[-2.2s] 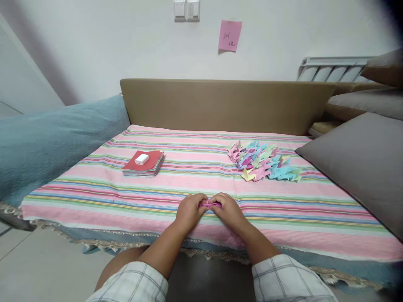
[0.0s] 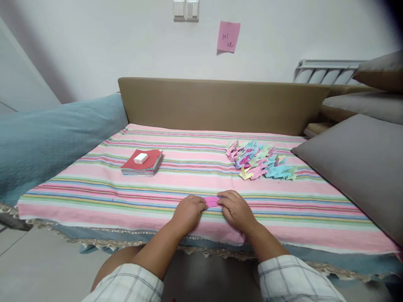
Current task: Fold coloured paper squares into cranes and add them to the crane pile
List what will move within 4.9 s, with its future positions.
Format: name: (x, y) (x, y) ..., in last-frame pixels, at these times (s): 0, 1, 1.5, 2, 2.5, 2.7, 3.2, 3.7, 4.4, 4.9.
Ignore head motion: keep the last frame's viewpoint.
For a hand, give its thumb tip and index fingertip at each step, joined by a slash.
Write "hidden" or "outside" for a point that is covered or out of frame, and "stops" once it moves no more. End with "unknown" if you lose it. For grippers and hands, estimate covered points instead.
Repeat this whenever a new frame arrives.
left hand: (204, 209)/(210, 209) (205, 204)/(205, 205) (205, 209)/(211, 204) (212, 208)/(213, 206) (212, 207)/(213, 206) (212, 207)/(213, 205) (212, 205)/(213, 205) stops
right hand: (223, 205)/(215, 205) (211, 203)/(208, 202) (214, 199)/(212, 201) (216, 200)/(213, 199) (217, 209)/(215, 205) (218, 210)/(215, 204) (217, 209)/(219, 209) (217, 207)/(219, 211) stops

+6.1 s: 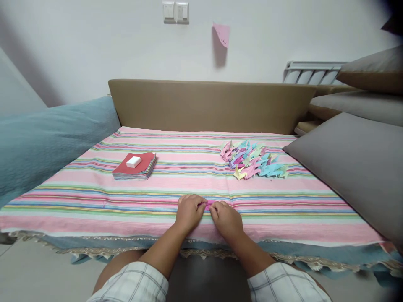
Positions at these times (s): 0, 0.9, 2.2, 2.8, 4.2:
left hand: (205, 204)/(208, 203) (204, 206)/(206, 206) (203, 206)/(207, 209) (204, 220)/(209, 213) (203, 220)/(208, 208)
right hand: (212, 206)/(213, 211) (217, 216)/(212, 212) (212, 210)/(209, 209) (215, 214)/(210, 208) (209, 224)/(206, 204)

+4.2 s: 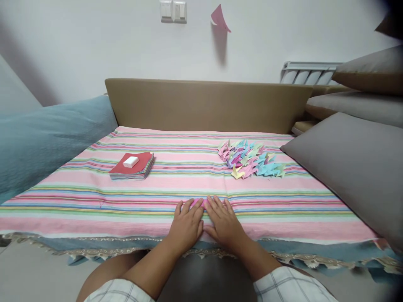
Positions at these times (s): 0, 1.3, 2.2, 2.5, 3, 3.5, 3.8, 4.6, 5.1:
pink origami paper: (205, 203) (207, 203) (204, 207) (203, 209) (203, 211) stops
left hand: (201, 220)/(206, 208) (205, 210)/(206, 208) (202, 200)/(195, 198) (198, 205)/(198, 203) (201, 205)/(203, 204) (200, 207)/(203, 203) (200, 207)/(202, 205) (205, 211)/(207, 207) (204, 213)/(208, 210)
right hand: (207, 223)/(204, 203) (212, 214)/(205, 205) (207, 202)/(207, 203) (207, 206)/(207, 203) (206, 207)/(200, 201) (207, 209)/(201, 201) (206, 203)/(203, 197) (204, 196)/(203, 195) (205, 191)/(205, 186)

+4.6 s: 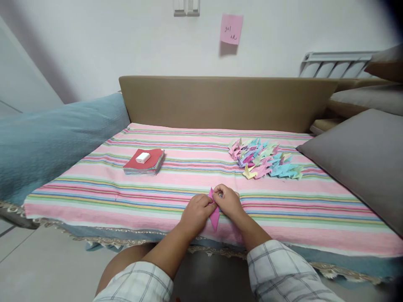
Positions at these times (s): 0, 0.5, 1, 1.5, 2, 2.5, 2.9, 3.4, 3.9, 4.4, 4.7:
left hand: (215, 209)/(218, 206) (214, 212)/(218, 209) (212, 212)/(217, 212) (213, 225)/(214, 211) (215, 218)/(216, 210) (212, 210)/(214, 208) (215, 204)/(211, 207) (210, 201)/(208, 205) (210, 197)/(208, 204) (211, 197)/(207, 204) (210, 198)/(206, 198)
right hand: (215, 194)/(214, 193) (216, 190)/(215, 184) (222, 209)/(214, 209) (220, 214)/(214, 209) (219, 206)/(216, 210) (218, 210)/(215, 206) (217, 203)/(217, 206) (217, 201)/(218, 205) (217, 199)/(219, 205) (217, 198)/(220, 204) (216, 197)/(215, 195)

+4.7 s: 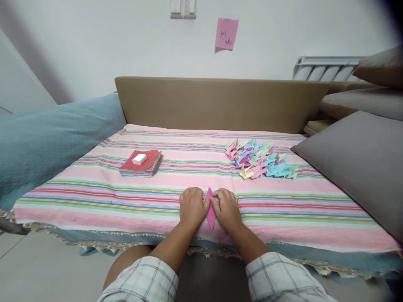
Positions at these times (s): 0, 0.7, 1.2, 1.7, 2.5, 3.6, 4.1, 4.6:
pink origami paper: (210, 208) (212, 209) (211, 210) (211, 210) (211, 209) (213, 199) (211, 206) (210, 213)
left hand: (207, 199)/(203, 199) (209, 199)/(212, 195) (209, 200)/(212, 195) (209, 199)/(212, 195) (208, 203)/(211, 193) (214, 200)/(212, 193) (211, 201)/(206, 197) (207, 206)/(206, 206)
right hand: (213, 198)/(213, 196) (217, 198)/(215, 200) (215, 201)/(216, 206) (215, 202)/(216, 200) (216, 203)/(213, 200) (214, 199)/(213, 194) (213, 199)/(216, 192) (211, 206)/(210, 206)

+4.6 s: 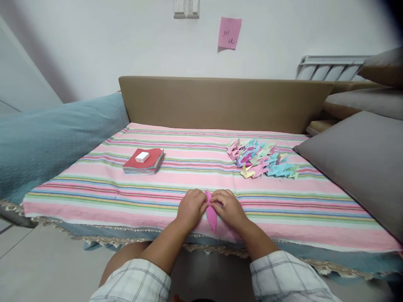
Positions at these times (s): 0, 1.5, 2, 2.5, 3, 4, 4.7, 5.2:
pink origami paper: (210, 211) (208, 198) stops
left hand: (208, 203)/(207, 204) (207, 204)/(206, 194) (205, 199)/(203, 198) (207, 201)/(207, 198) (208, 201)/(210, 197) (208, 202)/(212, 195) (207, 202)/(212, 194) (206, 201)/(209, 192)

